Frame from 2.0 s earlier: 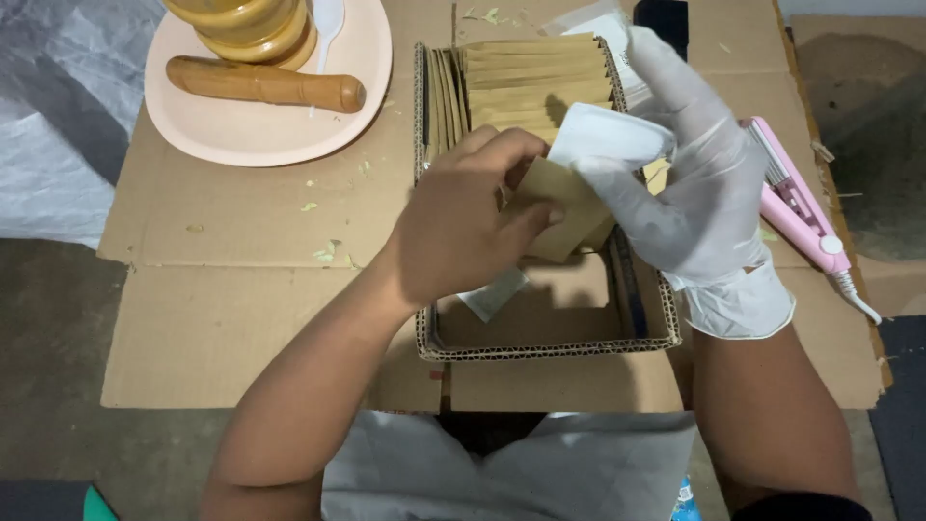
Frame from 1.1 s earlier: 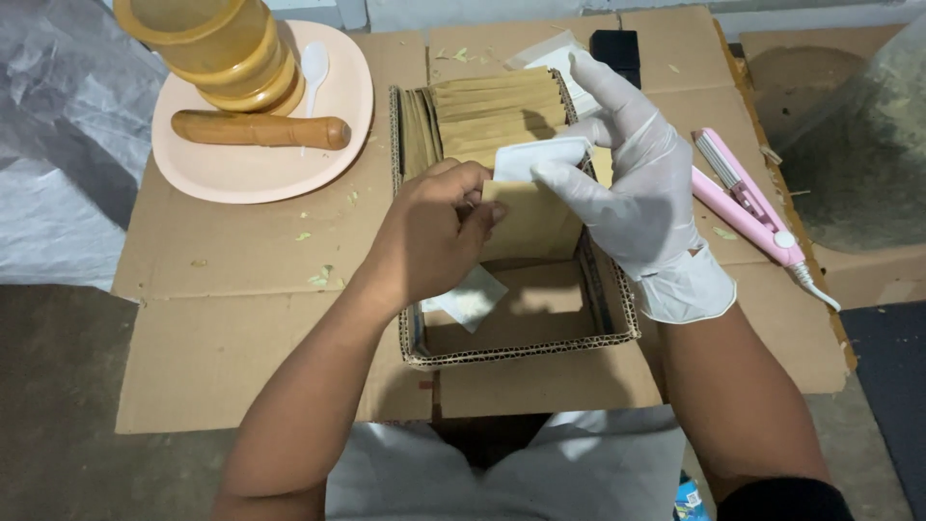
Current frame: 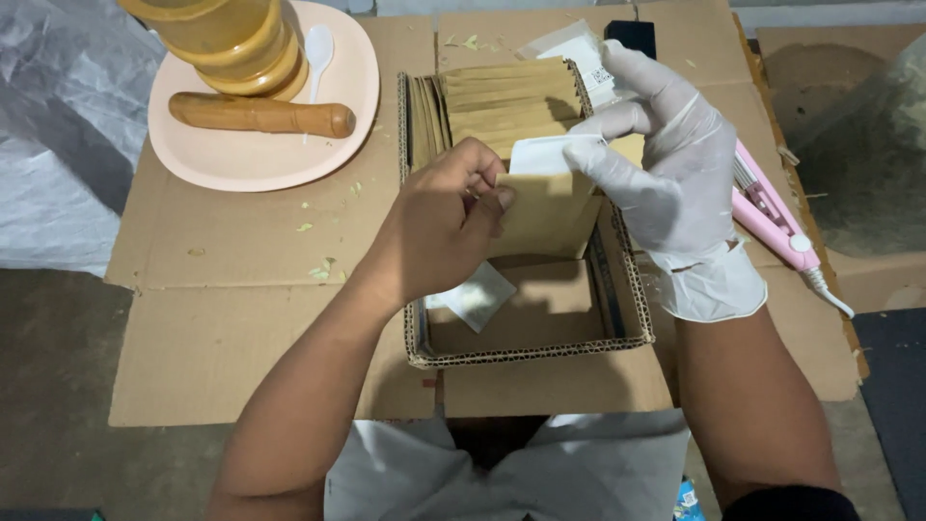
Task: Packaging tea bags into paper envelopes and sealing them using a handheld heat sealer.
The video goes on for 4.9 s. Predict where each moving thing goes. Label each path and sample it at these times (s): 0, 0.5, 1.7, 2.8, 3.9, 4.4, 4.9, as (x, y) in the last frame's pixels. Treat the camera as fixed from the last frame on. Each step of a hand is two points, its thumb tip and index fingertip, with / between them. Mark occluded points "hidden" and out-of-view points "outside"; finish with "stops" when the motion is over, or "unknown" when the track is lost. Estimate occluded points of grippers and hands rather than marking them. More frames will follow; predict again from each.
white tea bag: (553, 156) (549, 161) (537, 167) (535, 170) (530, 169) hidden hidden
brown paper envelope: (547, 216) (547, 217) (541, 217) (542, 217) (534, 214) stops
right hand: (570, 145)/(610, 48) (563, 155)/(595, 63) (557, 164)/(575, 79) (561, 164)/(565, 93) (545, 170)/(542, 112) (547, 176)/(543, 127) (544, 183)/(538, 129)

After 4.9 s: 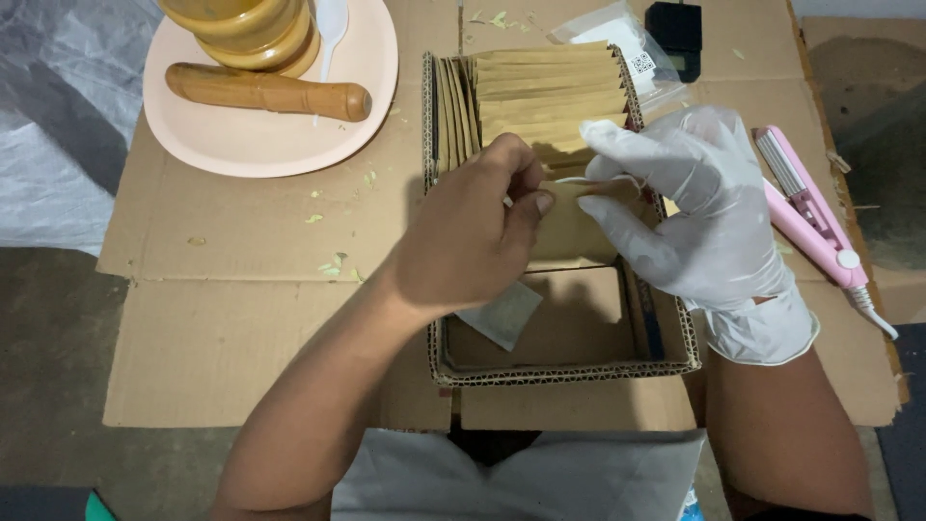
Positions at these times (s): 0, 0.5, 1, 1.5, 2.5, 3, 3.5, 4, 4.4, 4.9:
brown paper envelope: (570, 226) (572, 228) (574, 229) (566, 248) (551, 255) (562, 222) (518, 177) (515, 183) (512, 194) (520, 177)
left hand: (539, 194)/(534, 201) (541, 194)/(535, 203) (549, 192)/(540, 213) (541, 228)/(538, 231) (533, 229)/(519, 223) (526, 197)/(512, 149) (539, 141)/(524, 126) (545, 182)/(530, 158) (547, 184)/(486, 171) (531, 167)/(532, 121)
right hand: (588, 192)/(591, 134) (590, 189)/(592, 141) (583, 191)/(583, 124) (584, 250)/(574, 167) (564, 235)/(561, 168) (595, 162)/(586, 83) (557, 134)/(585, 26) (558, 121)/(597, 23) (546, 141)/(590, 20) (579, 148)/(579, 44)

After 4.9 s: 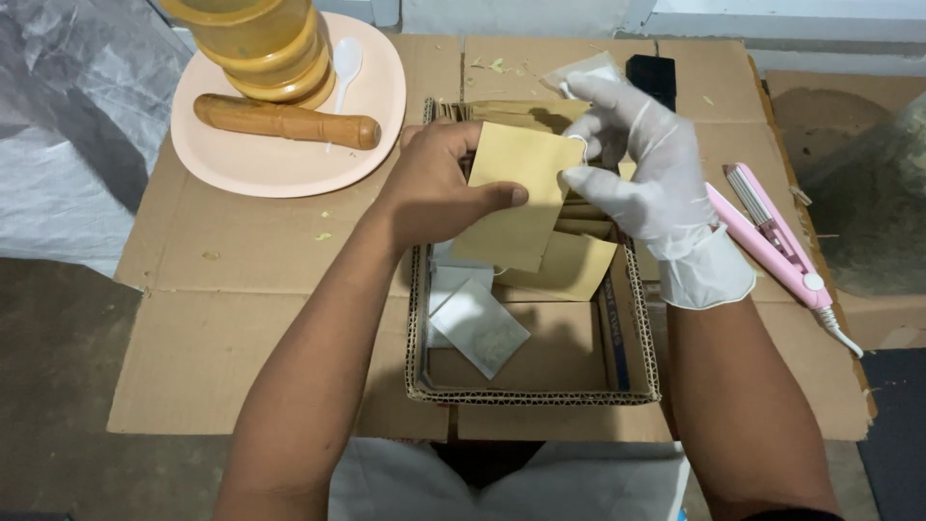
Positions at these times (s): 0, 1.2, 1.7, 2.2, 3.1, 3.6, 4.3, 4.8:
left hand: (527, 189)/(528, 150) (526, 191)/(527, 163) (530, 199)/(525, 171) (533, 196)/(521, 172) (532, 197)/(514, 178) (534, 198)/(519, 173) (529, 198)/(521, 169) (529, 203)/(534, 131)
right hand: (569, 173)/(568, 86) (571, 132)/(572, 91) (561, 140)/(574, 80) (574, 155)/(593, 51) (558, 148)/(576, 75) (537, 170)/(548, 101) (543, 184)/(562, 71) (545, 159)/(568, 73)

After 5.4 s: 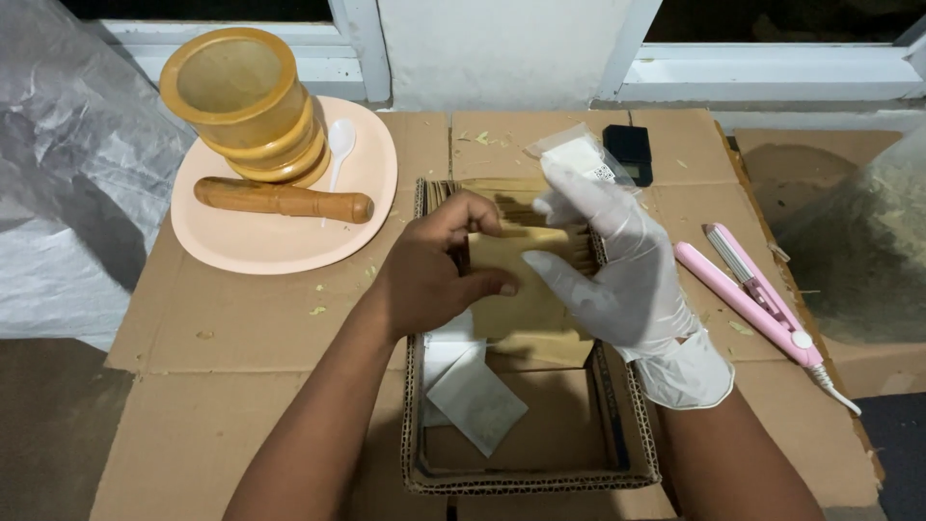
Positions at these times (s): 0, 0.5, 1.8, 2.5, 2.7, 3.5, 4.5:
brown paper envelope: (518, 288) (527, 299) (526, 285) (542, 291) (537, 307) (544, 323) (532, 325)
left hand: (516, 287)/(493, 243) (512, 290)/(514, 257) (515, 272)/(500, 242) (518, 281)/(507, 224) (510, 281)/(509, 237) (535, 303)/(520, 245) (532, 319)/(528, 286)
right hand: (531, 252)/(552, 167) (549, 252)/(554, 185) (556, 236)/(550, 221) (577, 239)/(572, 231) (557, 267)/(547, 226) (544, 286)/(532, 252) (561, 289)/(546, 241)

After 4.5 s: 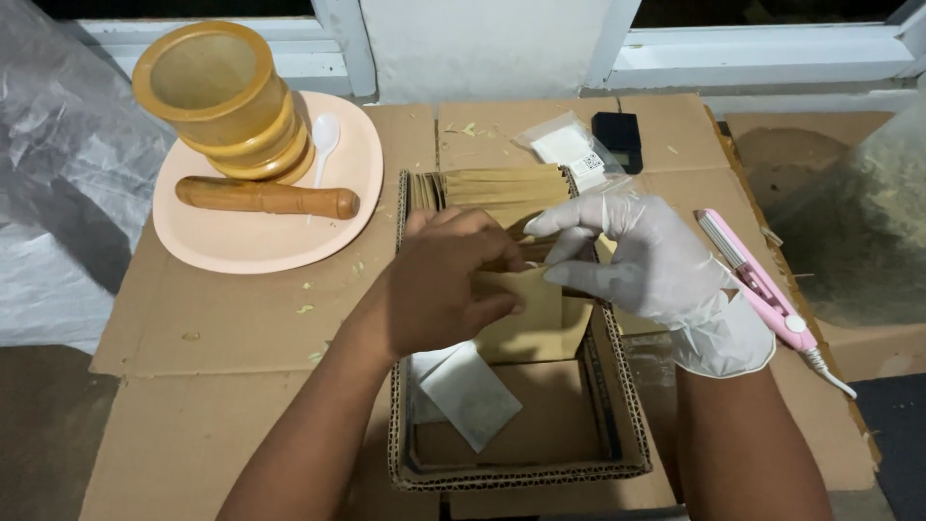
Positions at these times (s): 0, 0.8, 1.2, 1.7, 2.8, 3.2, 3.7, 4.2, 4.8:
brown paper envelope: (521, 316) (527, 319) (516, 312) (529, 317) (537, 322) (540, 322) (535, 312) (528, 315) (560, 327)
left hand: (521, 309)/(516, 275) (513, 332)/(484, 333) (499, 313)/(503, 279) (490, 309)/(485, 299) (524, 319)/(513, 302) (539, 319)/(539, 285) (518, 309)/(524, 269) (506, 300)/(501, 261) (537, 330)/(543, 210)
right hand: (550, 277)/(533, 229) (541, 283)/(531, 245) (554, 271)/(543, 237) (553, 279)/(543, 248) (551, 291)/(530, 248) (560, 285)/(531, 246) (559, 285)/(541, 238) (550, 289)/(535, 237) (598, 310)/(554, 231)

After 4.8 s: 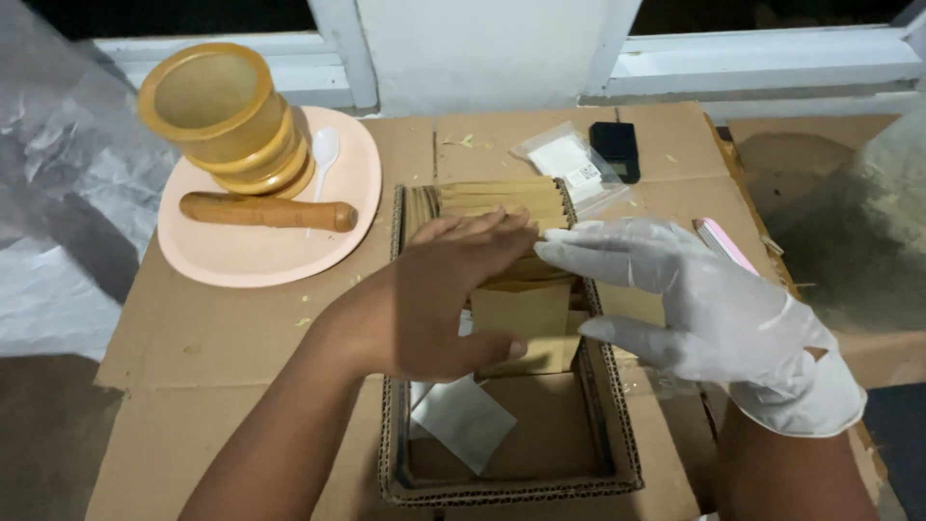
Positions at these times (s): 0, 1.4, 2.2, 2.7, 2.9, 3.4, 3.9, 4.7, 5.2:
pink handheld heat sealer: (732, 255) (787, 278) (640, 280) (564, 264) (568, 288) (582, 298) (605, 294) (582, 290) (575, 288)
left hand: (524, 346)/(533, 226) (690, 313)/(735, 230) (601, 303)/(599, 241) (499, 334)/(500, 289) (498, 319)/(493, 294) (492, 311)/(488, 296) (488, 307)/(480, 286) (499, 311)/(484, 281) (501, 318)/(476, 287)
right hand: (589, 325)/(544, 246) (781, 332)/(796, 288) (626, 312)/(615, 217) (562, 287)/(551, 221) (564, 307)/(556, 246) (576, 313)/(571, 252) (595, 311)/(594, 244) (570, 302)/(567, 250) (564, 305)/(565, 241)

